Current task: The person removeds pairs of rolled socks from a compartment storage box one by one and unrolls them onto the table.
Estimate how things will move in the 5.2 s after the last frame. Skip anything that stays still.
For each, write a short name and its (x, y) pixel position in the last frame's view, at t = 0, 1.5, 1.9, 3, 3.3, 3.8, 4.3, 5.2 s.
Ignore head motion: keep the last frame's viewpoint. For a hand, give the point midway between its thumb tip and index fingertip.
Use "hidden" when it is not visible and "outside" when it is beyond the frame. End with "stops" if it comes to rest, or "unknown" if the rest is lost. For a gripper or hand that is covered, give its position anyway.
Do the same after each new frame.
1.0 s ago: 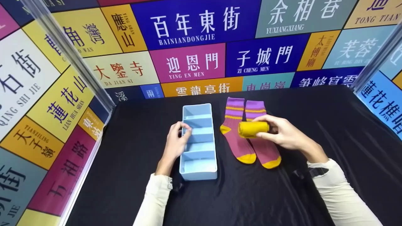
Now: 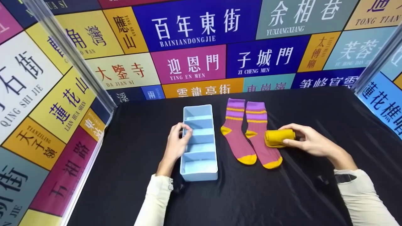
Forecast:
yellow sock with black-and-white striped cuff: (280, 137) (283, 138) (284, 138) (284, 137) (287, 136) (284, 134) (284, 130) (280, 126)
left hand: (195, 127) (252, 141) (283, 153) (289, 157) (290, 157) stops
right hand: (285, 134) (289, 134) (289, 134) (294, 131) (291, 132) (292, 128) (292, 126) (289, 123)

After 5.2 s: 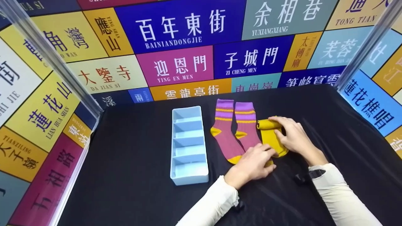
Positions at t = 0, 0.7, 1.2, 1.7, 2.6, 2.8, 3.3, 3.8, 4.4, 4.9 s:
yellow sock with black-and-white striped cuff: (273, 137) (271, 135) (272, 135) (274, 136) (273, 135) (273, 134) (274, 132) (274, 130) (284, 128) (295, 129)
yellow sock with black-and-white striped cuff: (268, 125) (267, 119) (264, 117) hidden hidden hidden hidden (263, 125) stops
left hand: (280, 158) (280, 158) (279, 159) (280, 160) (279, 160) (280, 158) (278, 156) (278, 153) (287, 151) (298, 156)
right hand: (277, 122) (273, 115) (272, 116) (275, 109) (272, 112) (273, 110) (279, 111) (281, 109) (287, 106) (297, 106)

